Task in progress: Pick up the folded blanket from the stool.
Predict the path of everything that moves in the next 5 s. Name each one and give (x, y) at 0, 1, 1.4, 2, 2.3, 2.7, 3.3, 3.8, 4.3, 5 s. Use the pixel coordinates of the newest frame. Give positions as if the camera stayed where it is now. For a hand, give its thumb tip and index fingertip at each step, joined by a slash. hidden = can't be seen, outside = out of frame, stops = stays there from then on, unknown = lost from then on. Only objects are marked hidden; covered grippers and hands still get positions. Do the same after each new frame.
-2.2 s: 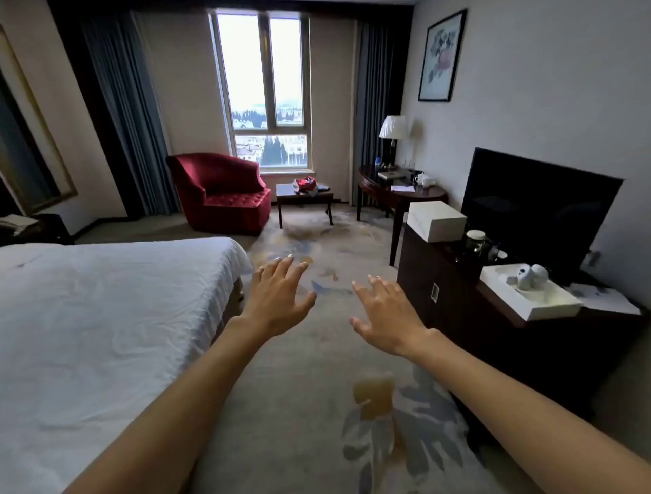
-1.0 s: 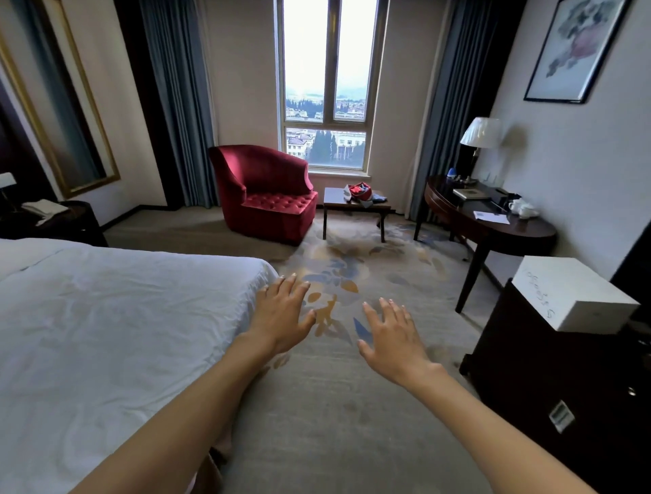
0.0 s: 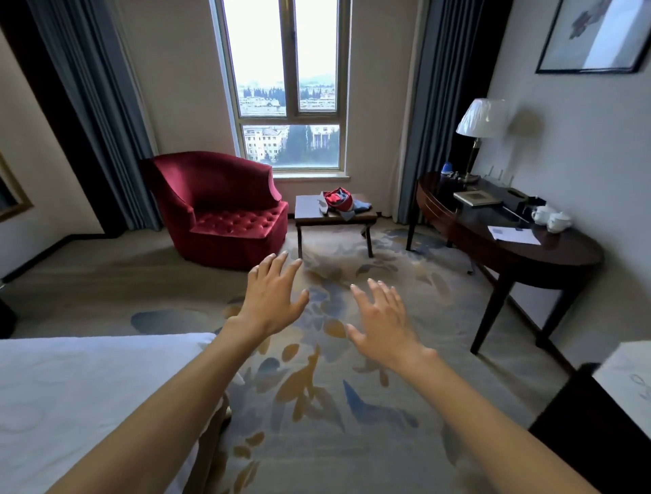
left hand: (306, 290)/(297, 259) (323, 178)/(320, 166) (320, 160)/(316, 151) (321, 148)/(320, 142) (327, 148)/(326, 143) (332, 150)/(332, 144) (336, 164)/(338, 160) (340, 191)/(346, 185) (339, 197)/(343, 194) (332, 203)/(339, 200)
right hand: (345, 321)/(353, 279) (338, 188)/(342, 172) (333, 170)/(333, 157) (332, 157)/(334, 147) (337, 155)/(339, 146) (342, 157)/(343, 148) (344, 169)/(346, 164) (343, 191)/(347, 186) (336, 198)/(344, 197) (337, 207)/(341, 200)

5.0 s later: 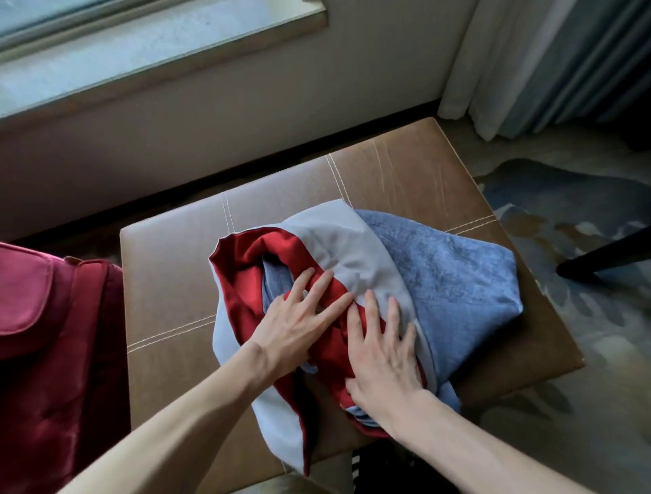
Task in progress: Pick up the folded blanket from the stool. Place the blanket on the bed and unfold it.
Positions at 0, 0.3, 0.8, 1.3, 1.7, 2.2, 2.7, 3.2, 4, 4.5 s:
blue, red and grey blanket: (351, 311) (351, 301) (327, 248) outside hidden hidden hidden hidden hidden hidden
left hand: (307, 335)/(341, 289) (310, 325)/(336, 300) (296, 313)/(311, 263) outside unknown
right hand: (349, 373)/(355, 299) (367, 379)/(359, 321) (377, 318)/(344, 260) (59, 11)/outside unknown

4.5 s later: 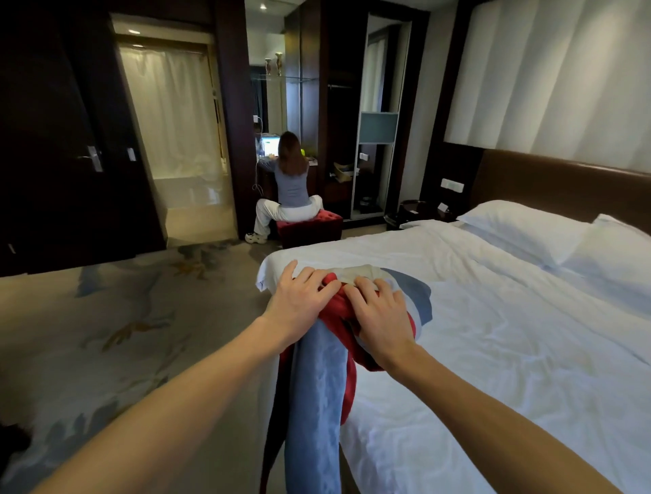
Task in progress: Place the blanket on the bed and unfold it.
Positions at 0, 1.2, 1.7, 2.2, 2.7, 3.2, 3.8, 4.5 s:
blue, red and grey blanket: (329, 346) (333, 212) (379, 218) (398, 247) (399, 298) (406, 316) (405, 305) (399, 303)
left hand: (321, 288)/(332, 286) (337, 185)/(345, 185) (388, 198)/(396, 195) (407, 237)/(418, 235) (409, 302)/(422, 299) (419, 329)/(434, 324) (413, 309)/(426, 307) (382, 294)/(388, 287)
right hand: (351, 322)/(348, 290) (350, 212)/(352, 190) (399, 217)/(404, 200) (410, 257)/(423, 241) (412, 318)/(424, 305) (410, 341)/(432, 326) (420, 312)/(431, 310) (402, 293)/(398, 291)

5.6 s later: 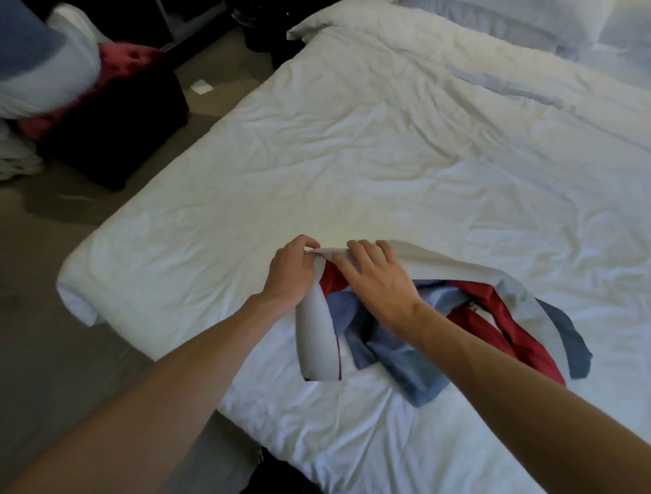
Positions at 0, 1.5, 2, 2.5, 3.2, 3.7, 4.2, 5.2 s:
blue, red and grey blanket: (437, 316) (303, 267) (258, 254) (151, 218) (145, 166) (188, 167) (198, 181) (206, 197)
left hand: (306, 252)/(317, 246) (216, 206)/(218, 211) (184, 189)/(180, 197) (115, 151)/(111, 160) (119, 103)/(119, 113) (180, 119)/(183, 123) (189, 155)/(192, 141) (147, 222)/(149, 204)
right hand: (358, 276)/(343, 255) (262, 193)/(267, 198) (230, 184)/(237, 191) (150, 151)/(158, 157) (160, 108)/(166, 115) (211, 120)/(216, 125) (200, 153)/(204, 144) (164, 204)/(165, 196)

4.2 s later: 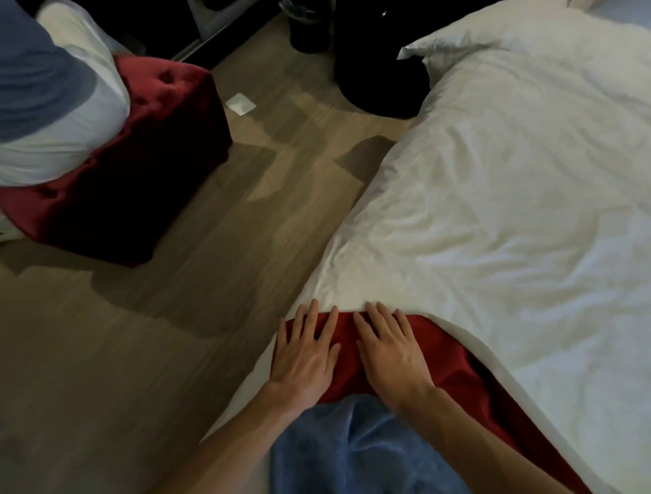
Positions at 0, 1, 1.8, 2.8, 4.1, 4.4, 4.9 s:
blue, red and grey blanket: (381, 428) outside outside outside outside outside outside
left hand: (337, 341)/(332, 302) outside outside outside outside/(288, 475) (360, 457)/(377, 414) (434, 383)/(454, 356)
right hand: (359, 339)/(356, 309) outside/(331, 488) outside outside outside outside (510, 464)/(506, 455)

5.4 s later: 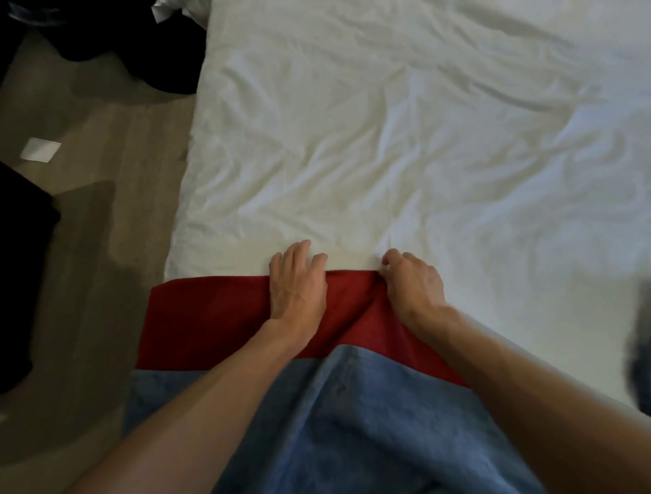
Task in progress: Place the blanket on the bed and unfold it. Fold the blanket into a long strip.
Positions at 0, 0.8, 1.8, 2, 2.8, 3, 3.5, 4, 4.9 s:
blue, red and grey blanket: (361, 397) (367, 431) (367, 431) (435, 428) (425, 412) (424, 409) (447, 390) (447, 390) (495, 368)
left hand: (317, 271)/(319, 256) (340, 329)/(348, 293) outside outside outside outside outside outside (639, 370)/(646, 343)
right hand: (390, 268)/(390, 266) (381, 348)/(381, 316) outside outside outside outside outside outside outside

